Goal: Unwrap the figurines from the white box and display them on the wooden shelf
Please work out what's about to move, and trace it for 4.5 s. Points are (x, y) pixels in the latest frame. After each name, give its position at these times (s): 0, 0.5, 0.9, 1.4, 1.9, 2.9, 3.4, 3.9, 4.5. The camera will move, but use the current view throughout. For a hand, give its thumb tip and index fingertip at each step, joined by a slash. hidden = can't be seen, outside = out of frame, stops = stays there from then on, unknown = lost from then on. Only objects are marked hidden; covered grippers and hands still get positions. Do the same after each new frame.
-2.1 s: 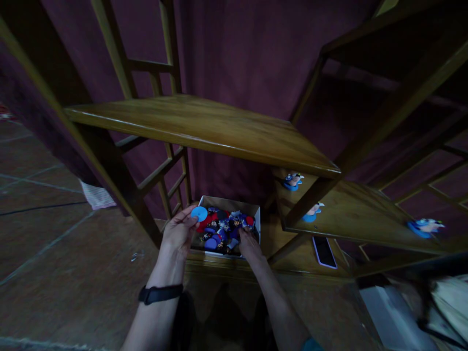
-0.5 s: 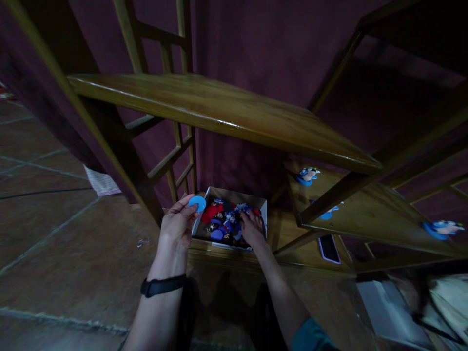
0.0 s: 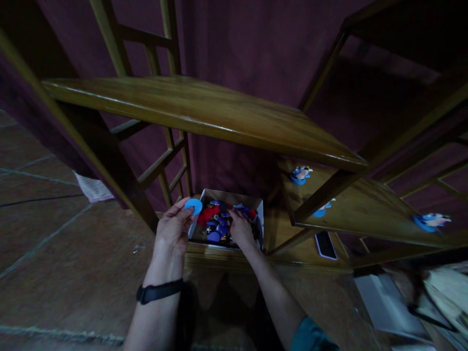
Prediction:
light blue round base: (193, 207) (196, 206) (205, 209) (228, 213) (233, 213) (233, 220) (237, 228) stops
small white cat figurine: hidden hidden (235, 214) (237, 215) (244, 217) (239, 220) (241, 219) (241, 224) (237, 222)
left hand: (194, 209)/(190, 199) (197, 209)/(193, 200) (208, 211)/(204, 204) (232, 215)/(228, 207) (238, 217)/(235, 211) (236, 222)/(234, 218) (238, 222)/(235, 220) (238, 226)/(234, 223) (234, 225)/(231, 221)

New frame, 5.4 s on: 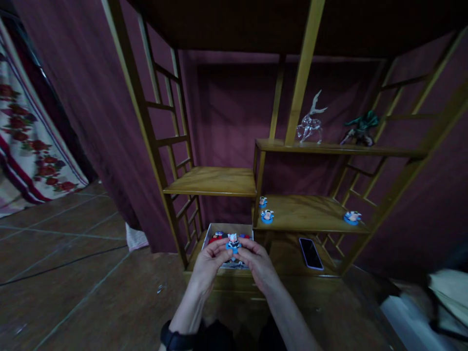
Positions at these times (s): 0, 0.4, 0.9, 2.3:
light blue round base: (233, 247) (274, 258) (307, 257) (306, 269)
small white cat figurine: (233, 239) (274, 249) (307, 246) (305, 258)
left hand: (234, 251)/(232, 240) (279, 266)/(270, 249) (314, 265)/(302, 249) (312, 275)/(299, 255)
right hand: (239, 248)/(238, 239) (286, 259)/(277, 249) (321, 255)/(309, 248) (319, 267)/(308, 251)

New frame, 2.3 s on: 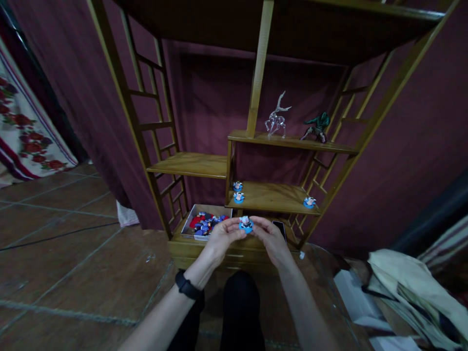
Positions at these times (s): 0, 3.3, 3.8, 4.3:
light blue round base: (246, 229) (303, 194) stops
small white cat figurine: (246, 222) (304, 190) stops
left hand: (247, 232)/(244, 221) (304, 197)/(302, 193) (302, 194)/(302, 187) (230, 236)/(236, 236)

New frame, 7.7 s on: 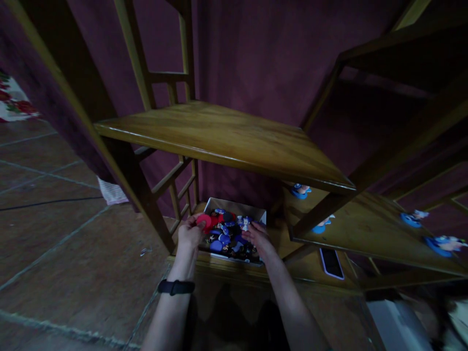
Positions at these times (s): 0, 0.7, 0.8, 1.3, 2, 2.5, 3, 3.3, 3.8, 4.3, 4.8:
purple and white figurine: (246, 223) (255, 230) (256, 233) (259, 235) (260, 238) (259, 237) (255, 235) (253, 233) (255, 233) (251, 234) (251, 233)
purple round base: (216, 246) (216, 246) (216, 246) (216, 246) (220, 241) (222, 237) (229, 232) (240, 233) (246, 235) stops
left hand: (206, 222)/(205, 215) (206, 224)/(207, 216) (205, 226)/(207, 218) (205, 232)/(205, 225) (219, 243)/(219, 243) (223, 245)/(220, 243) (223, 228)/(227, 232) (236, 227)/(236, 231) (246, 233)/(243, 235) (245, 235)/(243, 236) (246, 237)/(243, 236)
right hand: (247, 225)/(246, 224) (253, 237)/(254, 235) (253, 238)/(255, 234) (256, 237)/(257, 232) (256, 240)/(257, 233) (256, 241)/(257, 232) (253, 238)/(254, 229) (250, 236)/(251, 226) (251, 237)/(252, 226) (249, 238)/(249, 228) (248, 238)/(248, 228)

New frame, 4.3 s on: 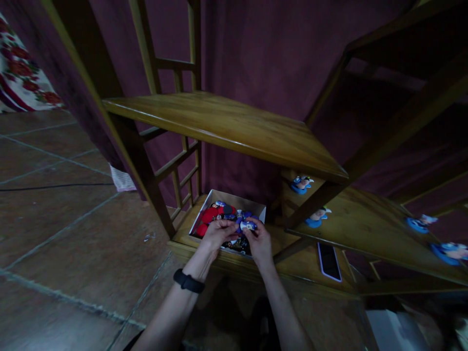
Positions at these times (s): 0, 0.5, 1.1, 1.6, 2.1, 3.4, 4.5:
purple and white figurine: (248, 226) (248, 225) (246, 225) (244, 227) (244, 226) (239, 224) (242, 220)
left hand: (241, 225)/(240, 227) (242, 227)/(240, 227) (239, 225)/(238, 228) (239, 226)/(237, 230) (242, 229)/(239, 229) (238, 227)/(234, 229) (238, 225)/(239, 217)

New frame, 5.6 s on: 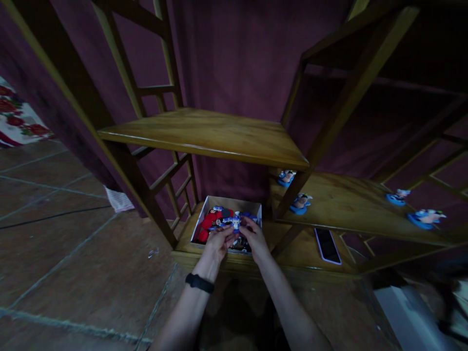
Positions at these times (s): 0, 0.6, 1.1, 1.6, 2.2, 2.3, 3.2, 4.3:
purple and white figurine: (236, 221) (239, 225) (236, 222) (235, 231) (266, 262) (275, 274) outside outside
purple round base: (236, 230) (235, 228) (236, 231) (234, 240) (261, 268) (273, 288) outside outside
left hand: (235, 228)/(233, 227) (239, 231)/(235, 228) (234, 231)/(232, 227) (230, 240)/(228, 233) (264, 276)/(257, 258) (273, 291)/(265, 269) outside outside
right hand: (240, 227)/(240, 220) (239, 229)/(238, 227) (241, 228)/(239, 222) (237, 238)/(235, 231) (268, 274)/(263, 265) (282, 286)/(276, 276) outside outside

